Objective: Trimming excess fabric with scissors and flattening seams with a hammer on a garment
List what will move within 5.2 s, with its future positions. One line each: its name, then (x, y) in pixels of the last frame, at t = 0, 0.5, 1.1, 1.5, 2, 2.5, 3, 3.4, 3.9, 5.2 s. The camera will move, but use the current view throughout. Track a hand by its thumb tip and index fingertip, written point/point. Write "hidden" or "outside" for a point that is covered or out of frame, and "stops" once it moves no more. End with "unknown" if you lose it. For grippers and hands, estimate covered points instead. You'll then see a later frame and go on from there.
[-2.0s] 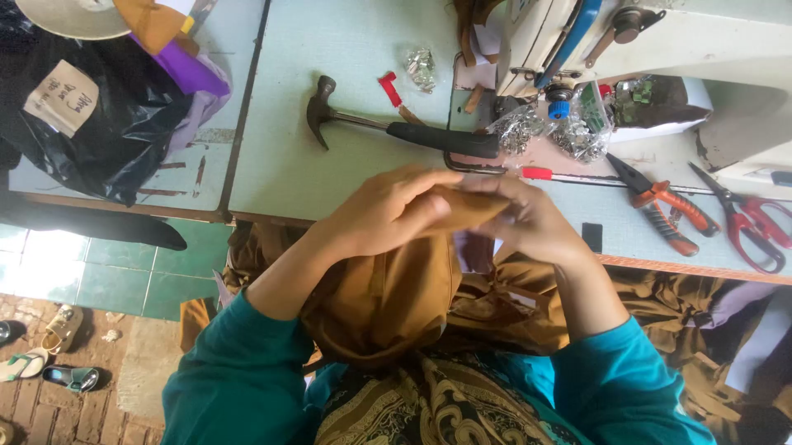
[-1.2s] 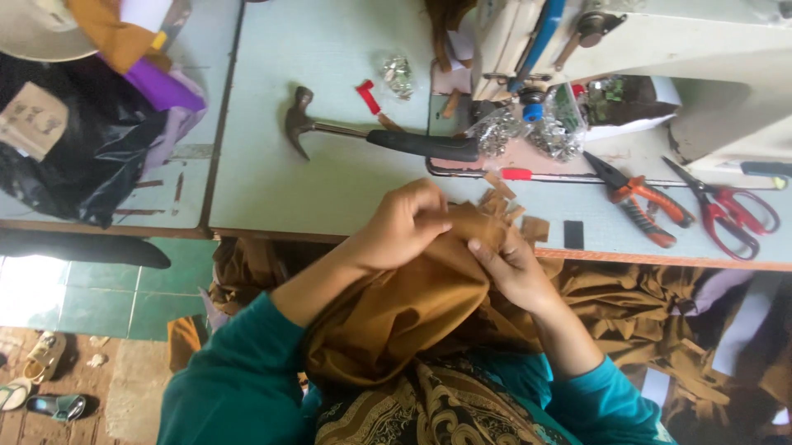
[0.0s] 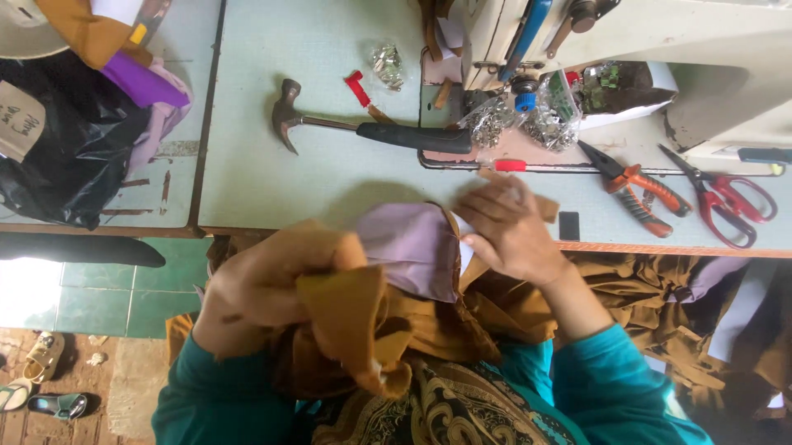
brown garment: (390, 309) (399, 280) (413, 272) (407, 264) (403, 266) (405, 267) (403, 266) (403, 267) (404, 266) (398, 295)
pile of small brown fabric scraps: (540, 205) (560, 190) stops
left hand: (347, 292)/(344, 299) (455, 184)/(441, 172) (457, 205)/(460, 194) (443, 193)/(452, 188) (441, 191)/(453, 187) (441, 189)/(452, 187) (443, 188)/(453, 187) (442, 191)/(454, 187) (442, 185)/(446, 186) (449, 199)/(451, 201)
right hand: (463, 236)/(454, 211) (430, 238)/(428, 224) (513, 198)/(508, 200) (515, 139)/(514, 128) (509, 137)/(512, 136) (502, 151)/(503, 140) (502, 147)/(500, 141) (506, 145)/(504, 134) (499, 187)/(492, 181) (467, 209)/(463, 209)

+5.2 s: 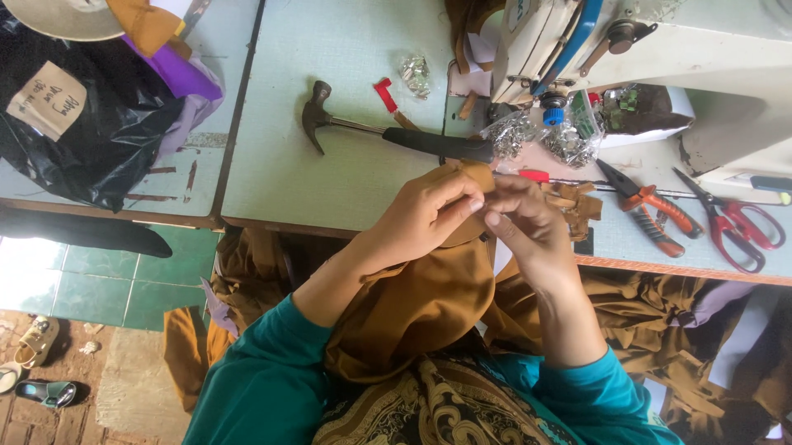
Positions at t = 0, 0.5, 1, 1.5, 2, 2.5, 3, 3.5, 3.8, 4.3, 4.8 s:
small metal hook fastener: hidden (507, 205) (495, 219) (484, 231) (482, 230) (482, 228) (483, 226) (484, 229) (484, 228) hidden hidden
left hand: (476, 200)/(478, 202) (479, 202)/(487, 168) (477, 240)/(490, 160) (472, 242)/(490, 155) (472, 241)/(485, 148) (467, 229)/(486, 152) (468, 226)/(489, 151) (467, 230)/(486, 153) (468, 231)/(481, 151) (479, 226)/(473, 134) (465, 221)/(460, 127)
right hand: (490, 213)/(486, 213) (517, 206)/(518, 219) (512, 239)/(509, 239) (489, 237)/(483, 233) (486, 235)/(479, 232) (489, 235)/(481, 233) (485, 236)/(481, 232) (489, 236)/(485, 234) (488, 237)/(484, 234) (481, 233)/(479, 232) (471, 230)/(475, 226)

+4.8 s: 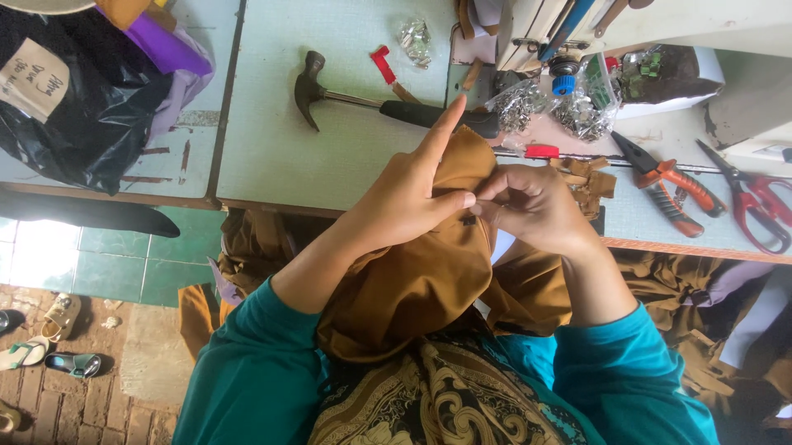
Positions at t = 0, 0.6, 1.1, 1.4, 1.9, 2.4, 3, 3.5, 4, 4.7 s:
left hand: (465, 202)/(459, 98) (457, 200)/(432, 202) (451, 182)/(428, 193) (451, 183)/(428, 192) (453, 184)/(445, 198) (469, 180)/(444, 203) (467, 189)/(462, 195) (469, 192)/(456, 207) (465, 191)/(454, 206) (467, 201)/(455, 212)
right hand: (472, 211)/(477, 206) (468, 213)/(482, 208) (464, 195)/(474, 194) (460, 197)/(477, 165) (472, 209)/(475, 193) (485, 204)/(482, 200) (502, 200)/(505, 189) (482, 216)/(487, 211) stops

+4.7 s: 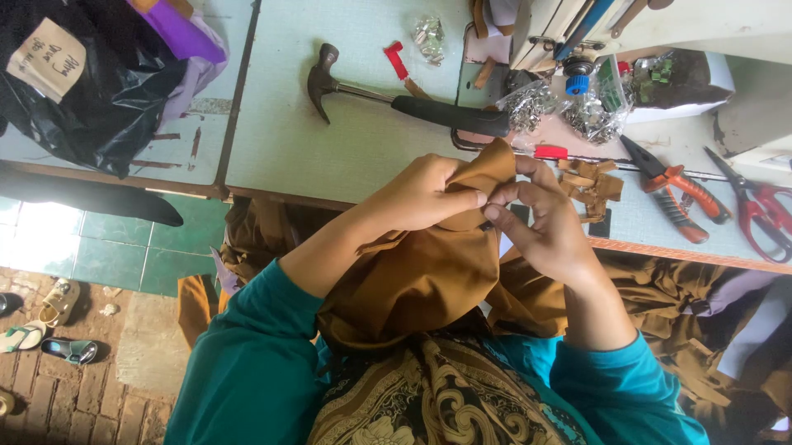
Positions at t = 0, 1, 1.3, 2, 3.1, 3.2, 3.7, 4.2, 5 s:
small metal hook fastener: hidden (486, 215) (485, 213) hidden (482, 197) hidden hidden hidden hidden
left hand: (474, 196)/(462, 206) (474, 195)/(463, 213) (472, 198)/(460, 213) (479, 192)/(467, 208) (471, 174)/(463, 186) (482, 188)/(476, 190) (475, 195)/(471, 182) (473, 184)/(465, 177) (466, 188)/(474, 175)
right hand: (486, 210)/(491, 206) (489, 221)/(493, 217) (488, 218)/(490, 214) (487, 214)/(486, 215) (487, 204)/(492, 169) (487, 205)/(494, 174) (481, 206)/(486, 193) (471, 192)/(479, 190) (481, 198)/(482, 183)

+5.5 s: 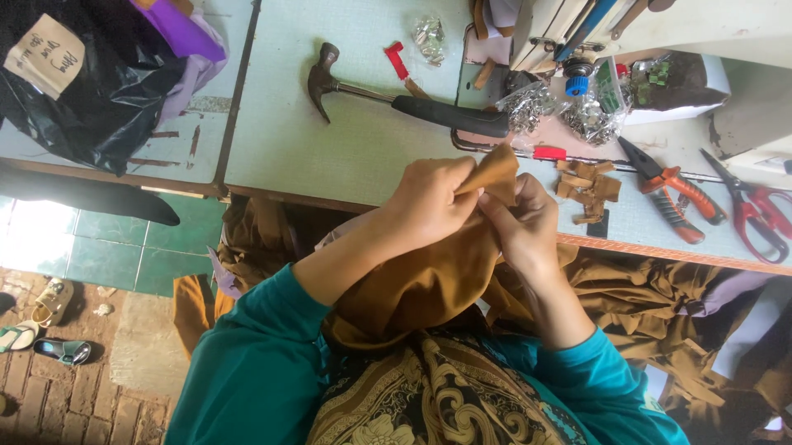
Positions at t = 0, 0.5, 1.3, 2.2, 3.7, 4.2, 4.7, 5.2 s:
brown garment: (423, 272) (422, 265) (429, 272) (414, 275) (414, 245) (414, 243) (420, 244) (422, 245)
small metal backing plate: hidden hidden hidden hidden hidden hidden (461, 143) (460, 160)
left hand: (474, 184)/(469, 193) (472, 187)/(474, 183) (484, 186)/(475, 190) (472, 179)/(474, 181) (456, 157)/(436, 137) (449, 156)/(453, 137) (459, 165)/(447, 142) (464, 171)/(445, 149)
right hand: (486, 197)/(500, 200) (486, 203)/(497, 194) (490, 197)/(494, 191) (474, 210)/(462, 204) (450, 66)/(450, 71) (450, 61)/(451, 66) (486, 143)/(475, 144) (470, 155)/(460, 156)

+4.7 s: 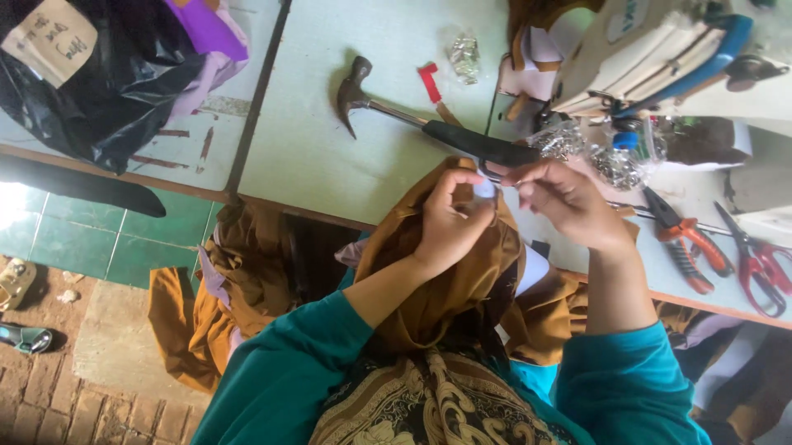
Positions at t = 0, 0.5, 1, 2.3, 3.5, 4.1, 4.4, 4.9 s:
brown garment: (445, 278) (448, 279) (448, 280) (435, 286) (449, 312) (459, 305) (458, 304) (457, 296)
orange-handled pliers: (687, 236) (687, 236) (687, 236) (687, 236) (687, 236) (685, 236) (694, 244) (556, 304)
small metal backing plate: (501, 183) (497, 199) (493, 192) (491, 211) hidden hidden hidden (526, 221)
left hand: (493, 201)/(484, 177) (498, 209)/(480, 183) (502, 209)/(482, 185) (493, 212)/(497, 200) (527, 250)/(534, 244) (513, 234)/(518, 234) (510, 233)/(517, 229) (521, 227)/(529, 210)
right hand: (528, 187)/(515, 185) (509, 195)/(498, 195) (499, 194)/(495, 194) (491, 225)/(504, 213) (541, 230)/(523, 235) (667, 257)/(691, 249) (679, 255)/(704, 267) (567, 317)/(549, 338)

